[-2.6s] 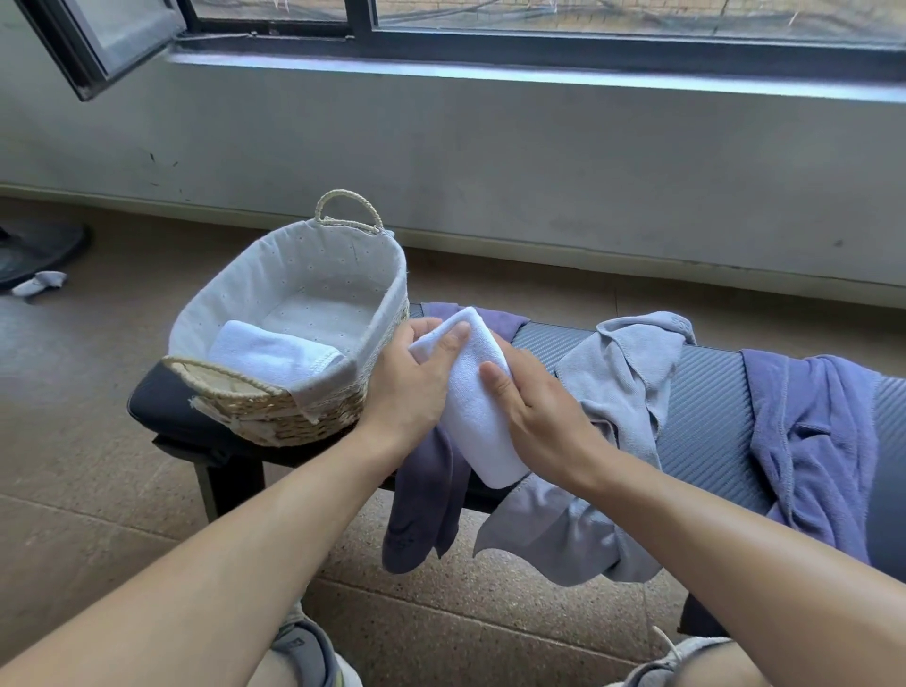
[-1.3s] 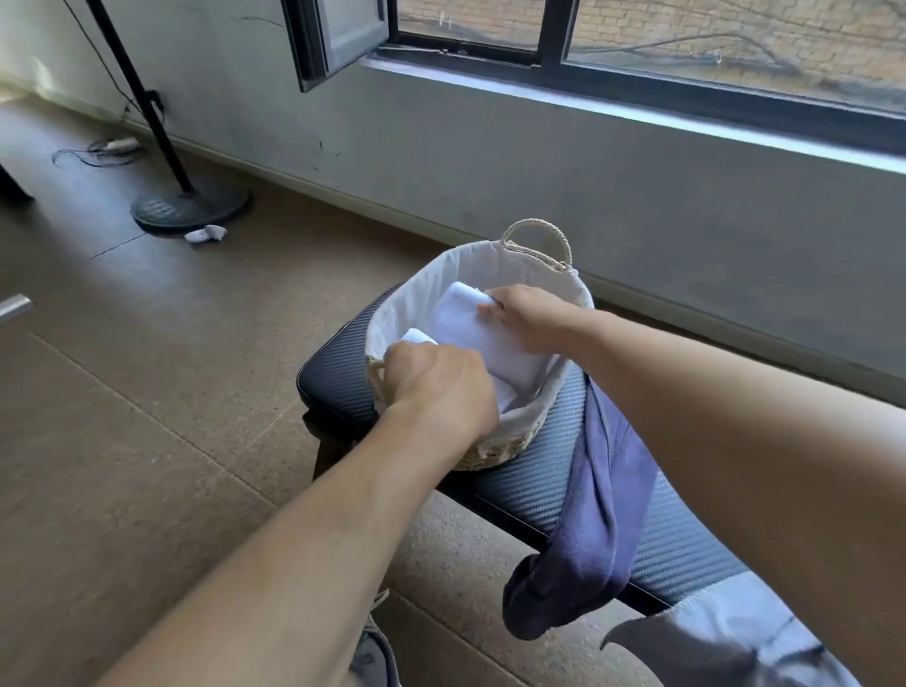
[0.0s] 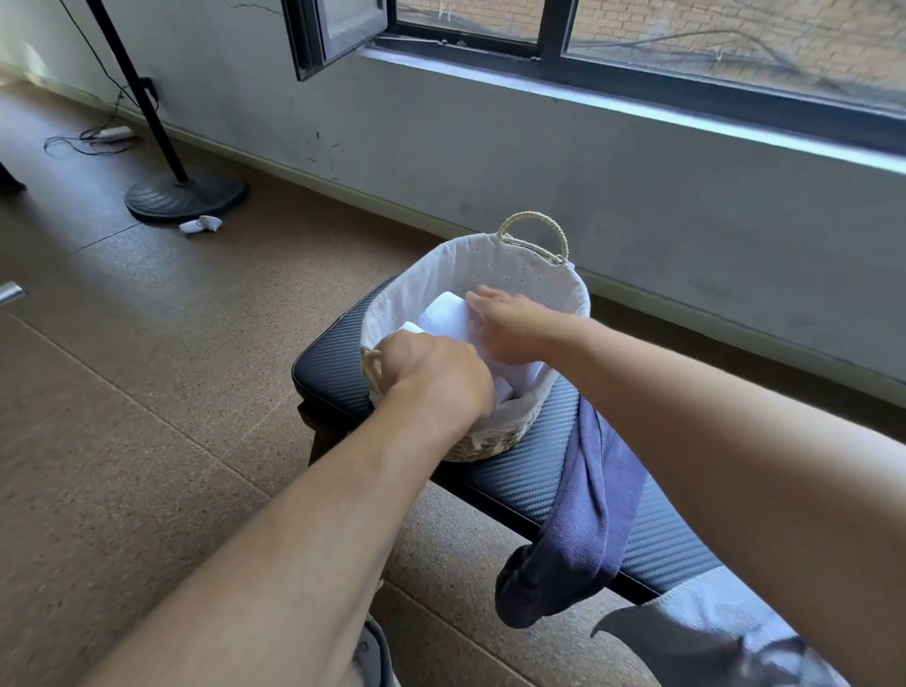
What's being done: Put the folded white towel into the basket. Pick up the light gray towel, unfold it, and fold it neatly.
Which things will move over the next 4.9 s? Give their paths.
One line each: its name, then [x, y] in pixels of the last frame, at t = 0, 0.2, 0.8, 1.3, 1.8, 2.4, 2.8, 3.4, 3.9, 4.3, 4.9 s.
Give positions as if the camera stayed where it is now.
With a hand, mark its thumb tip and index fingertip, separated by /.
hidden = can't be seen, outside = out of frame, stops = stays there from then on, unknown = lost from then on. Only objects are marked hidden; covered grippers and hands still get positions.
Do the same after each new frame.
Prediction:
light gray towel: [715, 637] [715, 637] [715, 637] [792, 594] [792, 593] [727, 563] [725, 570] [752, 545] [716, 554] [735, 543] [708, 512]
left hand: [465, 388]/[452, 379] [470, 392]/[463, 380] [567, 349]/[558, 329] [707, 505]/[712, 448] [709, 521]/[714, 480] [701, 450]/[719, 442] [735, 496]/[757, 486] [736, 507]/[718, 487] [698, 447]/[693, 440] [695, 502]/[692, 486] [674, 486]/[644, 482]
right hand: [479, 319]/[474, 300] [495, 359]/[497, 358] [639, 359]/[592, 332] [780, 511]/[769, 464] [757, 525]/[735, 482] [751, 468]/[748, 461] [742, 482]/[739, 464] [895, 470]/outside [711, 532]/[742, 479] [817, 423]/[793, 415] [792, 508]/[812, 451]

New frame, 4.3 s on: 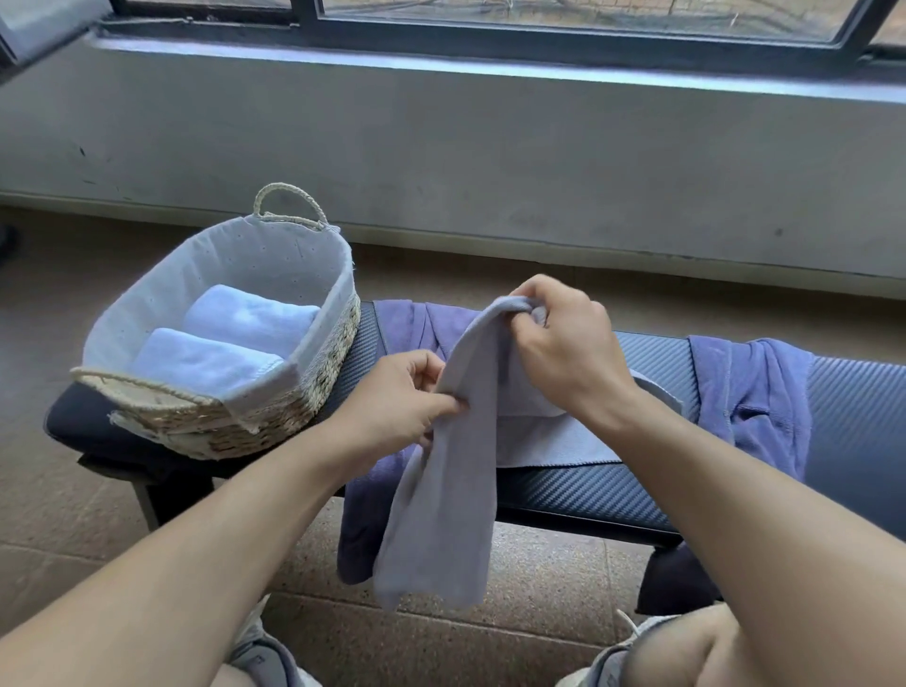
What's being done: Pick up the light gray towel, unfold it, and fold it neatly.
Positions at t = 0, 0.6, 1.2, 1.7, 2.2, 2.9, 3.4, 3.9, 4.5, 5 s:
light gray towel: [467, 432] [472, 413] [446, 423] [445, 450] [439, 420] [432, 439] [439, 435] [435, 444] [433, 448] [443, 445]
left hand: [461, 409]/[449, 396] [441, 401]/[422, 407] [430, 358]/[421, 363] [436, 413]/[438, 374] [409, 387]/[403, 357] [433, 358]/[444, 361] [422, 364]/[453, 371] [438, 389]/[452, 365] [434, 403]/[451, 374] [432, 388]/[460, 363]
right hand: [521, 308]/[509, 308] [551, 385]/[566, 333] [469, 371]/[493, 378] [453, 417]/[440, 389] [481, 505]/[485, 461] [437, 387]/[453, 391] [441, 372]/[459, 370] [436, 373]/[451, 369] [430, 379]/[436, 368] [437, 374]/[450, 361]

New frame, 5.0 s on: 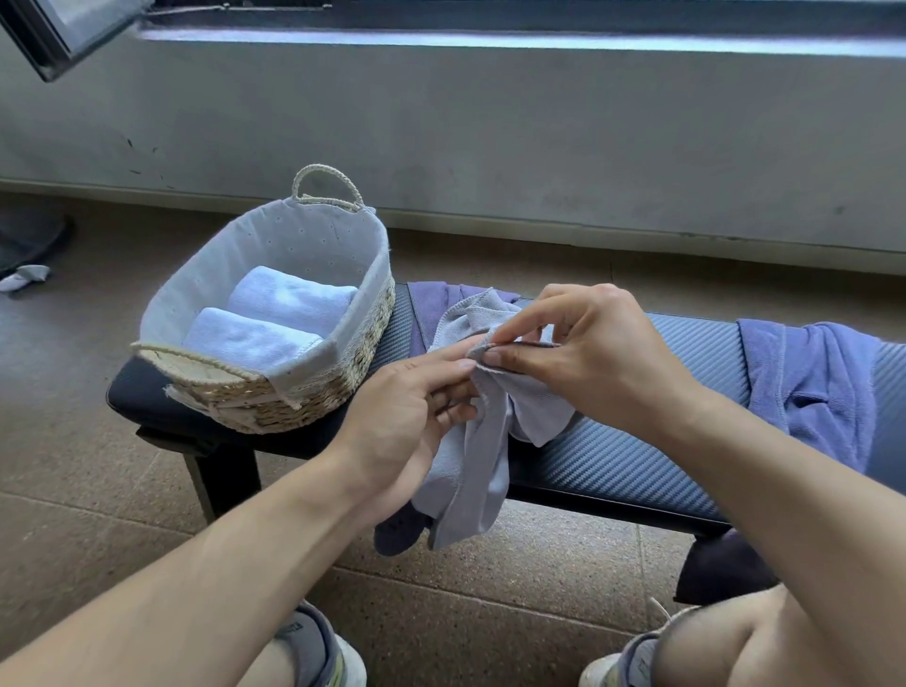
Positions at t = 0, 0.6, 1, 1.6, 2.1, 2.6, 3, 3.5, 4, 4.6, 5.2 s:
light gray towel: [486, 422] [481, 422] [499, 404] [501, 410] [505, 411] [489, 396] [508, 410] [505, 427] [495, 438] [533, 433] [524, 446]
left hand: [472, 367]/[499, 342] [487, 370]/[505, 354] [462, 405]/[471, 405] [480, 428]/[466, 432] [470, 422]/[466, 424] [375, 360]/[374, 364] [395, 377]/[407, 363] [424, 363]/[426, 361] [485, 383]/[479, 384] [490, 396]/[468, 404] [497, 389]/[486, 385]
right hand: [477, 352]/[490, 339] [477, 362]/[493, 348] [538, 327]/[543, 319] [495, 347]/[523, 354] [517, 346]/[530, 346] [688, 320]/[659, 329] [726, 410]/[680, 427] [569, 468]/[593, 449] [483, 429]/[506, 407] [666, 463]/[753, 456] [577, 351]/[589, 368]

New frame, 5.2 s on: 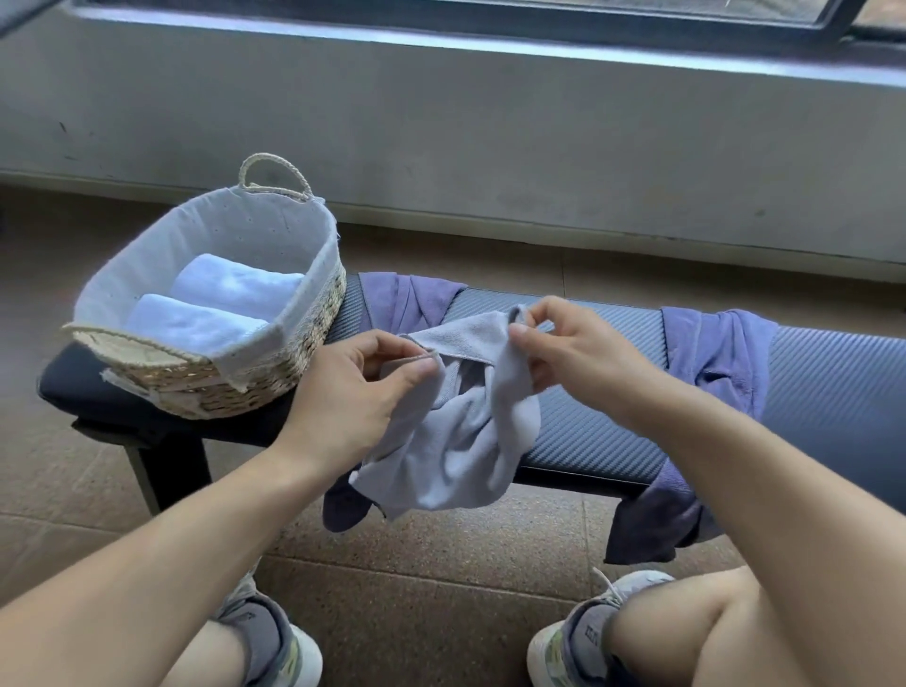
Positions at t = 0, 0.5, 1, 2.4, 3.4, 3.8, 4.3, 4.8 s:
light gray towel: [460, 418] [443, 429] [435, 429] [427, 429] [444, 424] [447, 425] [460, 410] [468, 412]
left hand: [435, 365]/[424, 362] [449, 387]/[422, 361] [432, 368]/[410, 362] [399, 366]/[401, 363] [422, 415]/[402, 410] [421, 460]/[411, 453] [416, 459]/[409, 457] [428, 453]/[412, 452]
right hand: [508, 330]/[519, 345] [453, 378]/[421, 337] [448, 369]/[460, 358] [411, 368]/[424, 368] [439, 336]/[442, 349] [423, 352]/[404, 335] [509, 352]/[499, 330] [518, 356]/[533, 343]

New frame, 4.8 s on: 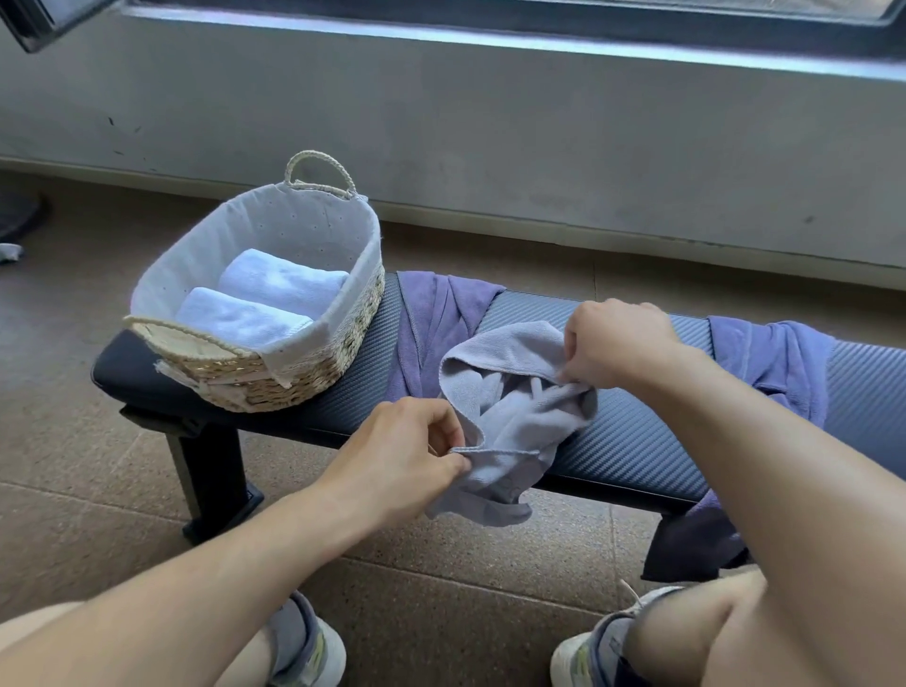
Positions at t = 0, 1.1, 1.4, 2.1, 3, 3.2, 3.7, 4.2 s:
light gray towel: [510, 418] [482, 393] [476, 396] [514, 397] [593, 468] [576, 471] [567, 413] [554, 416]
left hand: [471, 458]/[455, 456] [392, 347]/[385, 342] [383, 340]/[378, 337] [382, 324]/[376, 324] [392, 427]/[389, 422] [389, 377]/[380, 382] [460, 289]/[457, 300] [431, 285]/[440, 304]
right hand: [560, 362]/[575, 349] [649, 294]/[641, 296] [662, 332]/[619, 331] [743, 319]/[721, 288] [826, 356]/[844, 398] [832, 348]/[838, 391] [709, 300]/[696, 316] [674, 289]/[663, 308]

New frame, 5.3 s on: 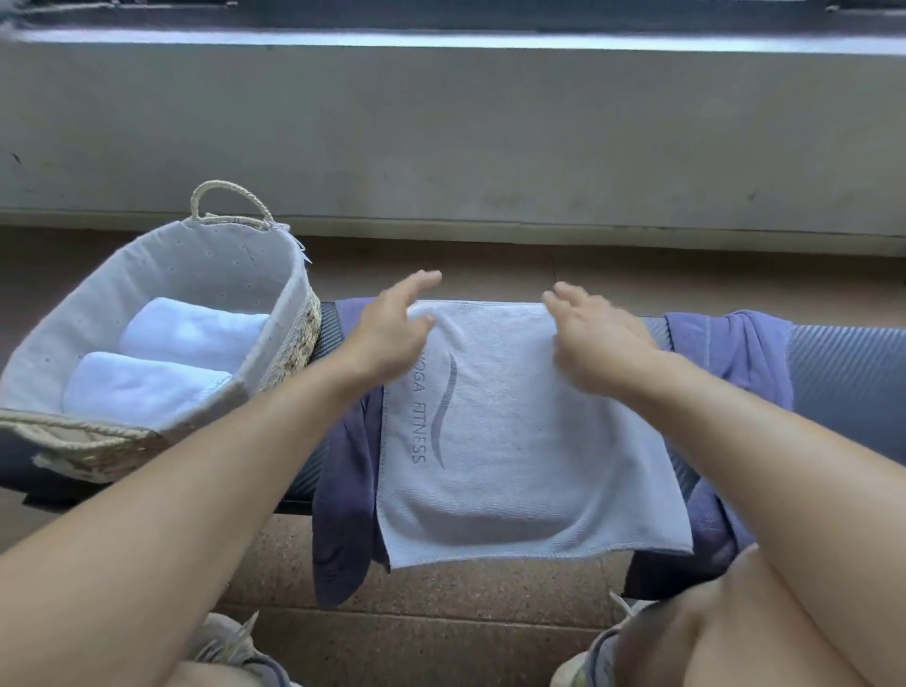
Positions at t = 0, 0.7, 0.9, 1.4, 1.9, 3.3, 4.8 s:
light gray towel: [517, 432] [522, 430] [521, 429] [516, 417] [507, 408] [520, 415] [529, 423]
purple towel: [736, 390] [736, 390] [736, 390] [747, 441] [813, 428] stops
purple towel: [350, 460] [350, 460] [350, 460] [350, 460] [350, 460] [350, 460] [321, 401]
left hand: [431, 315]/[440, 274] [483, 381]/[459, 330] [481, 379]/[461, 328] [622, 478]/[624, 405] [634, 570]/[636, 438] [597, 568]/[609, 446] [318, 478]/[359, 394]
right hand: [573, 333]/[555, 302] [563, 415]/[570, 353] [587, 369]/[591, 330] [723, 446]/[692, 374] [650, 456]/[702, 479] [633, 436]/[621, 406] [454, 563]/[435, 505]

